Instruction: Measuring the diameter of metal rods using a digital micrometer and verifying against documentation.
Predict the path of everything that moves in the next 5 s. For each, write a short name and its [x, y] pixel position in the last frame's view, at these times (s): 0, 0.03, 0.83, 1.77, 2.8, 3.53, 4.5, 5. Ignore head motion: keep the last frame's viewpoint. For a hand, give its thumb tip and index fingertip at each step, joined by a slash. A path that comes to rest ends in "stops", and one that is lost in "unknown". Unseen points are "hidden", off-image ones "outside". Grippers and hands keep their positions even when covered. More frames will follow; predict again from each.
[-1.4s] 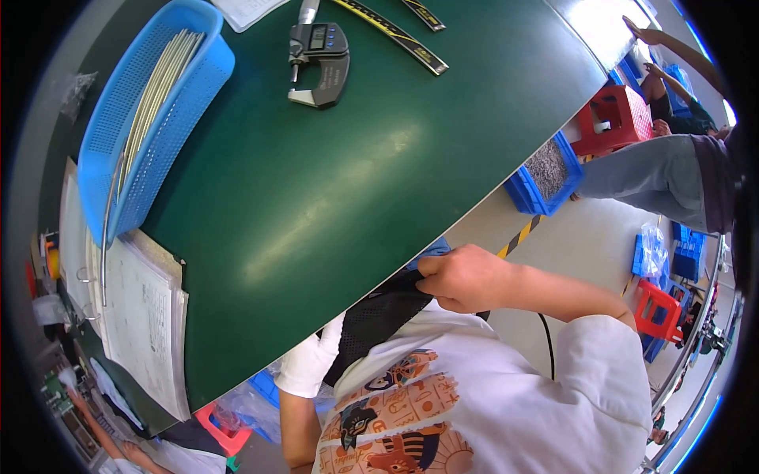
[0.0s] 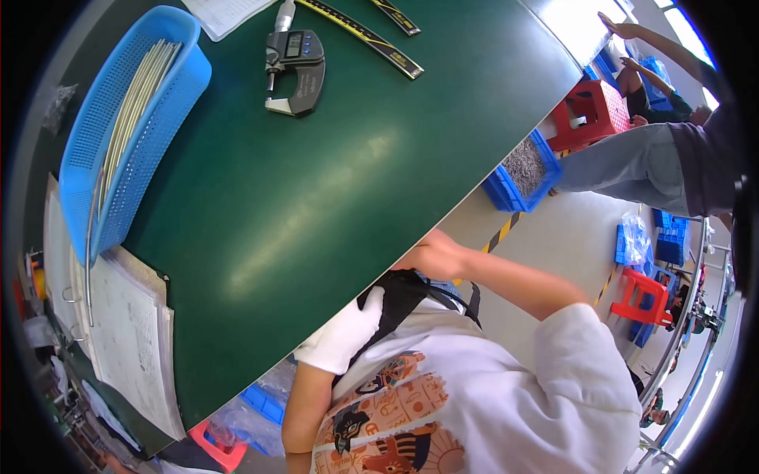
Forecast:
left hand: [376, 291]/[368, 280] [378, 289]/[370, 278] [397, 285]/[386, 283] [398, 281]/[394, 280] [394, 281]/[389, 282] [372, 289]/[367, 279] [316, 324]/[310, 306] [299, 371]/[297, 352]
right hand: [404, 267]/[400, 268] [400, 265]/[397, 267] [421, 271]/[422, 272] [418, 290]/[418, 284] [407, 289]/[408, 280] [396, 282]/[376, 269] [354, 255]/[347, 245] [411, 266]/[409, 237]

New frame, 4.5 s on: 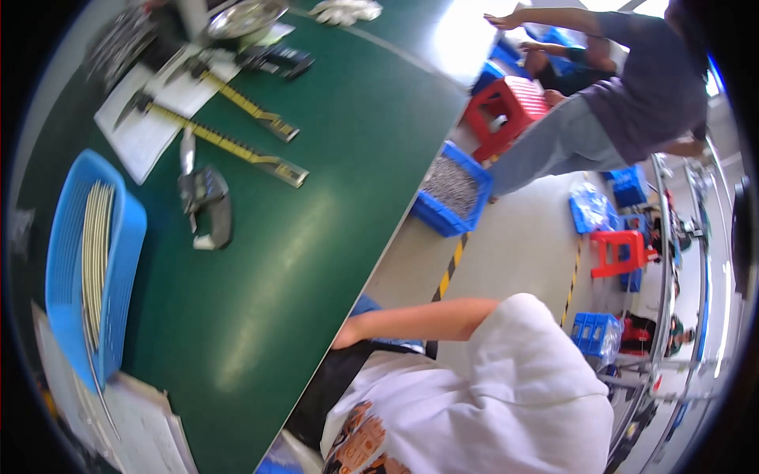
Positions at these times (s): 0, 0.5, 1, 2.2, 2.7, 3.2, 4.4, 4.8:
digital micrometer: [200, 190] [200, 190] [200, 185] [269, 234] [211, 223] [152, 210] [162, 288] [164, 300]
steel rod: [94, 377] [94, 377] hidden [78, 365] [97, 374] [136, 369] [149, 392] [152, 397]
left hand: [307, 397]/[297, 382] [308, 441]/[300, 425] [102, 434]/[84, 411] [66, 366]/[88, 351] [89, 369]/[99, 348] [136, 366]/[148, 355] [135, 397]/[144, 390] [140, 404]/[148, 394]
right hand: [322, 326]/[314, 318] [364, 330]/[357, 304] [219, 209]/[217, 173] [304, 206]/[272, 212] [279, 213]/[281, 192] [142, 160]/[136, 180] [183, 202]/[169, 283] [175, 228]/[174, 305]

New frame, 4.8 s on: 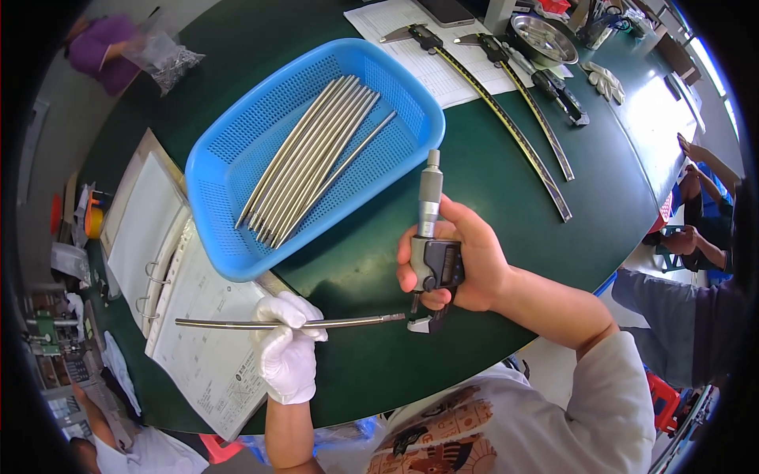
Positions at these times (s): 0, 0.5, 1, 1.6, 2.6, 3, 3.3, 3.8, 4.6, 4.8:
digital micrometer: [433, 257] [426, 266] [428, 269] [430, 273] [427, 273] stops
steel rod: [292, 325] [294, 334] [297, 340] stops
left hand: [284, 331]/[296, 323] [288, 344]/[301, 338] [296, 352]/[306, 346] [293, 345]/[306, 341] [293, 349]/[306, 344] [292, 351]/[307, 345] [292, 351]/[307, 346] [291, 354]/[308, 346] [297, 353]/[305, 348] [297, 351]/[306, 346]
right hand: [444, 189]/[401, 256] [431, 203]/[394, 268] unknown

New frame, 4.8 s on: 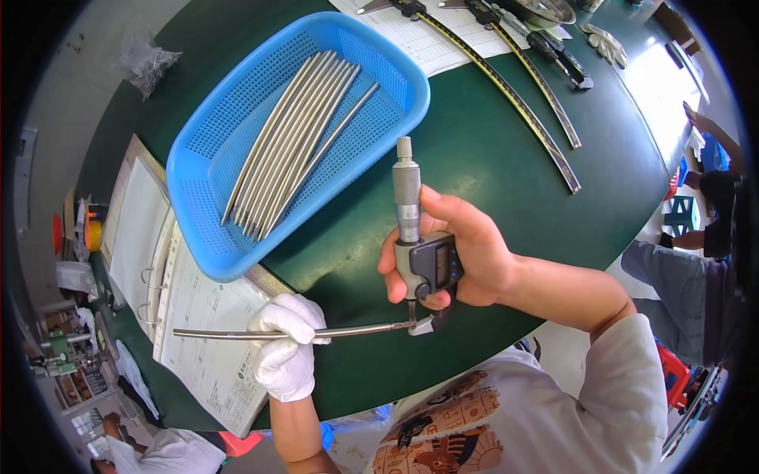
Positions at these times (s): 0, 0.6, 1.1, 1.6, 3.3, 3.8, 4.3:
digital micrometer: [422, 258] [424, 268] [451, 255] [450, 250] [444, 253] stops
steel rod: [294, 335] [308, 351] [312, 334] [317, 330] hidden hidden [312, 335]
left hand: [292, 347]/[303, 340] [356, 341]/[392, 334] [384, 325]/[415, 318] [395, 320]/[421, 314] unknown
right hand: [426, 181]/[385, 269] [430, 222]/[389, 281] [469, 222]/[422, 257] [463, 188]/[431, 253] [450, 197]/[425, 255] stops

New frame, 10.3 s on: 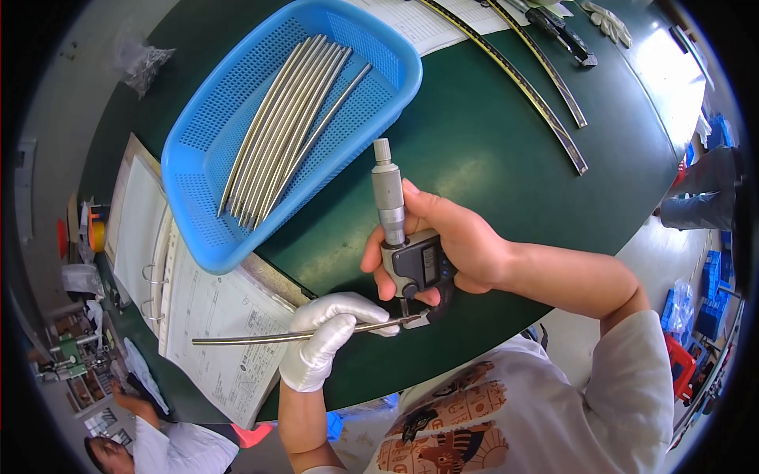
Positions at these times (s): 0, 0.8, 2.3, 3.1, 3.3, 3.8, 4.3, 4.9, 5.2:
digital micrometer: [408, 256] [407, 258] [440, 232] [435, 242] [434, 245] [428, 240] [439, 247] [411, 245] [419, 245]
steel rod: [310, 335] [311, 336] [267, 369] [177, 418] [178, 365] [259, 319] [315, 334] [223, 396] [155, 362]
left hand: [349, 318]/[379, 317] [353, 316]/[383, 314] [275, 338]/[304, 311] [167, 431]/[130, 427] [182, 333]/[207, 314] [234, 299]/[295, 302] [299, 295]/[333, 246] [200, 365]/[234, 334] [144, 296]/[174, 270]
right hand: [405, 177]/[370, 269] [399, 181]/[375, 274] [447, 151]/[412, 235] [447, 155]/[407, 239] [445, 158]/[403, 244] [432, 173]/[394, 244] [438, 218]/[412, 231] [401, 231]/[379, 239] [407, 230]/[385, 243]

